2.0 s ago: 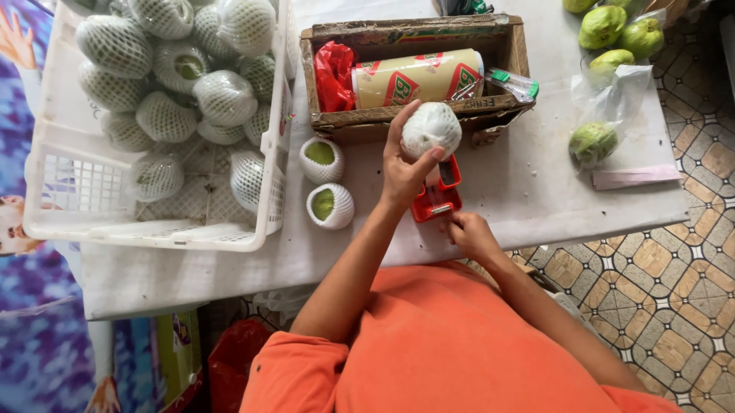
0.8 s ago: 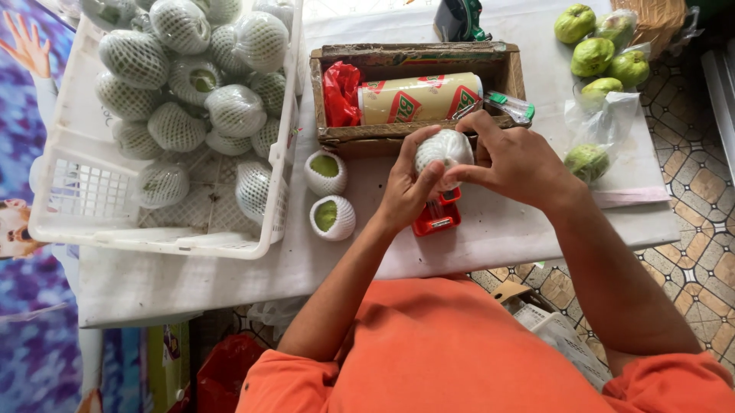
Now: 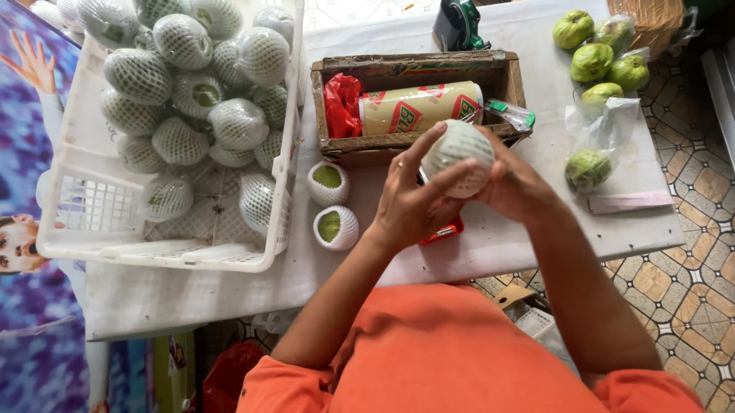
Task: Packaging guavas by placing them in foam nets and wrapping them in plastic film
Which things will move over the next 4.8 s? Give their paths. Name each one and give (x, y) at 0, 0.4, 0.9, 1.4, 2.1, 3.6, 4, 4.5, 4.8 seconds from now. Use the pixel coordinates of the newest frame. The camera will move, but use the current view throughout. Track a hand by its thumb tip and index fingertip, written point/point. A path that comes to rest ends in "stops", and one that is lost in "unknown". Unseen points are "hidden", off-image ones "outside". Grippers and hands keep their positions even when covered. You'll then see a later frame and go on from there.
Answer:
small guava in foam net and film: (458, 158) (462, 178) (461, 193) (469, 194) (472, 191) (472, 224) (478, 226) (449, 208) (451, 211)
left hand: (468, 193)/(469, 162) (456, 182)/(445, 174) (454, 197)/(443, 159) (439, 174)/(443, 165) (450, 179)/(456, 180) (435, 183)/(445, 181) (447, 184)/(457, 181) (423, 163)/(431, 163) (440, 178)/(444, 179)
right hand: (498, 163)/(448, 127) (453, 217)/(463, 139) (447, 233)/(462, 158) (462, 228)/(468, 157) (459, 223)/(468, 159) (489, 261)/(465, 187) (547, 202)/(466, 179) (513, 233)/(523, 183) (480, 213)/(443, 194)

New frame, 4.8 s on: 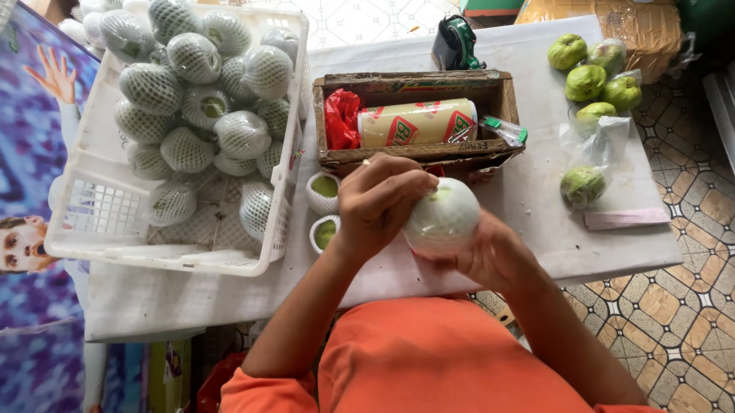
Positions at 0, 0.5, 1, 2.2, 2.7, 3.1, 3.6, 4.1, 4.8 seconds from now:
small guava in foam net and film: (441, 217) (440, 220) (433, 218) (411, 166) (421, 167) (416, 166) (425, 170) (403, 168) (352, 171)
left hand: (427, 183)/(432, 184) (413, 196)/(423, 191) (418, 187)/(423, 183) (415, 184)/(392, 160) (431, 187)/(397, 161) (420, 180)/(390, 159) (434, 184)/(404, 142) (405, 179)/(389, 142) (361, 181)/(347, 149)
right hand: (470, 220)/(435, 202) (485, 206)/(431, 207) (480, 230)/(433, 197) (440, 223)/(441, 236) (440, 250)/(439, 253) (439, 259)/(436, 261) (472, 223)/(460, 215) (427, 186)/(419, 141) (378, 175)/(391, 157)

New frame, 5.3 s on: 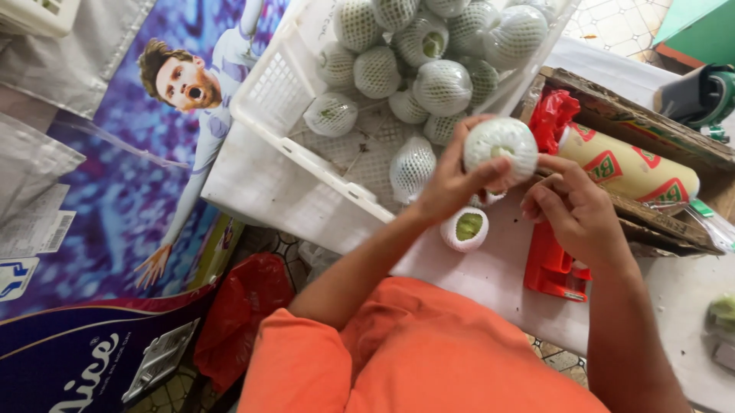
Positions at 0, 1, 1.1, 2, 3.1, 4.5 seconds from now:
small guava in foam net and film: (501, 151) (357, 145) stops
large guava in foam net and film: (412, 170) (406, 177) (406, 173) (568, 210) (562, 270) (571, 289)
left hand: (506, 166)/(494, 123) (443, 160)/(412, 149) (437, 174)/(406, 158) (580, 221)/(617, 156) (570, 238)/(626, 249) (610, 236)/(598, 237)
right hand: (539, 191)/(533, 160) (514, 211)/(509, 187) (514, 212)/(510, 187) (514, 243)/(617, 175) (544, 305)/(574, 226) (558, 324)/(593, 252)

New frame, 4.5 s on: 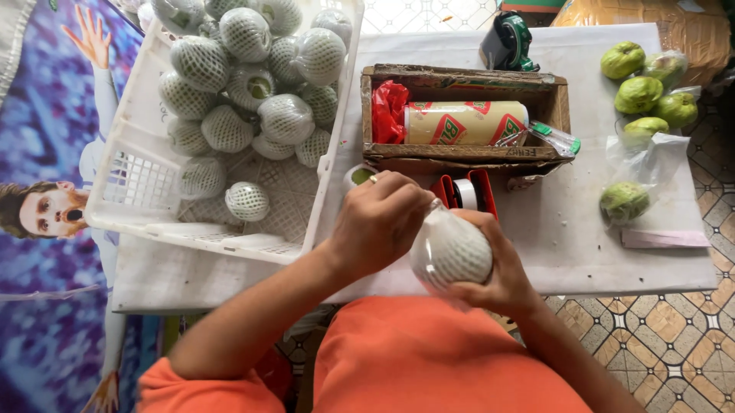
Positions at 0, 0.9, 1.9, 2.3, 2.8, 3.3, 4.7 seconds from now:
large guava in foam net and film: (452, 252) (464, 207) (458, 238) (458, 244) (452, 251) (443, 264) (443, 184)
left hand: (431, 199)/(428, 204) (431, 171)/(438, 169) (452, 192)/(460, 189) (453, 218)/(472, 212) (455, 194)/(465, 190) (447, 214)/(453, 217) (453, 188)/(434, 164)
right hand: (448, 290)/(455, 213) (429, 250)/(502, 191) (499, 210)/(470, 178) (516, 203)/(467, 190) (504, 247)/(450, 217) (457, 281)/(432, 195) (419, 199)/(477, 166)

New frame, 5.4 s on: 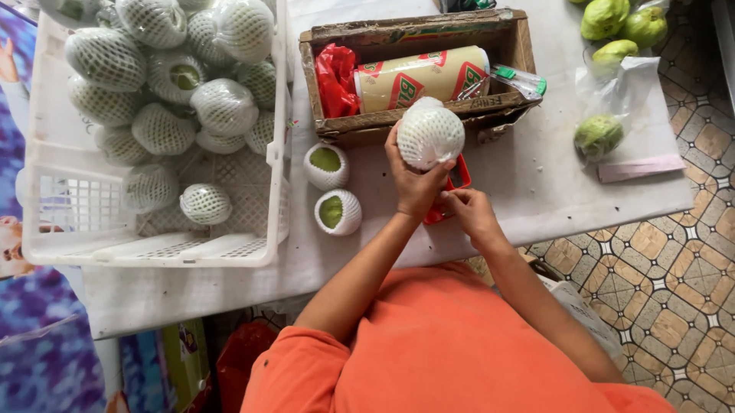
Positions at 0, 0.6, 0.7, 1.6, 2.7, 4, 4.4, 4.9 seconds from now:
large guava in foam net and film: (431, 137) (427, 137) (425, 137) (445, 120) (439, 130) (459, 155) (456, 171) (460, 173)
left hand: (457, 161)/(398, 122) (454, 161)/(395, 124) (451, 159)/(392, 124) (474, 143)/(420, 87) (436, 130)/(412, 96) (442, 149)/(427, 112) (438, 132)/(443, 132) (444, 167)/(433, 155)
right hand: (438, 194)/(436, 197) (451, 222)/(446, 231) (449, 221)/(445, 230) (483, 149)/(482, 102) (470, 145)/(463, 96) (454, 200)/(473, 104) (444, 213)/(465, 128) (448, 211)/(470, 133)

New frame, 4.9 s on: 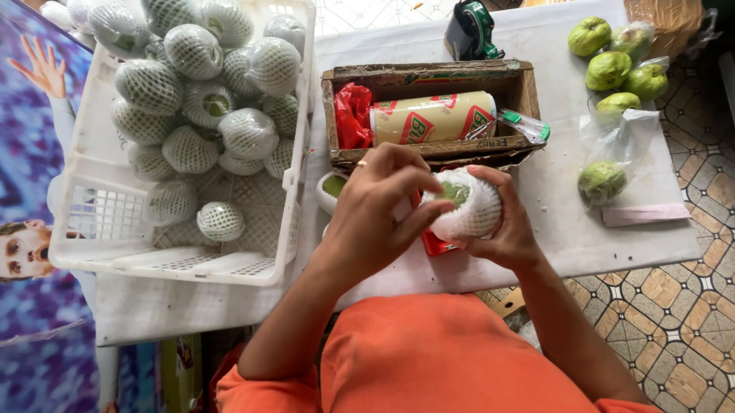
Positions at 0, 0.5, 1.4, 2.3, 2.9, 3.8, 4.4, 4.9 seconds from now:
large guava in foam net and film: (464, 206) (452, 226) (449, 240) (454, 238) (451, 224) (452, 211) (448, 234) (448, 247)
left hand: (448, 199)/(438, 188) (415, 185)/(417, 179) (425, 179)/(435, 173) (434, 177)/(447, 176) (416, 163)/(427, 162) (432, 162)/(440, 156) (454, 182)/(466, 176) (460, 199)/(473, 191)
right hand: (452, 241)/(476, 169) (442, 262)/(461, 195) (452, 276)/(456, 210) (476, 271)/(471, 215) (446, 266)/(479, 187) (468, 237)/(509, 183) (506, 188)/(488, 178) (486, 192)/(422, 202)

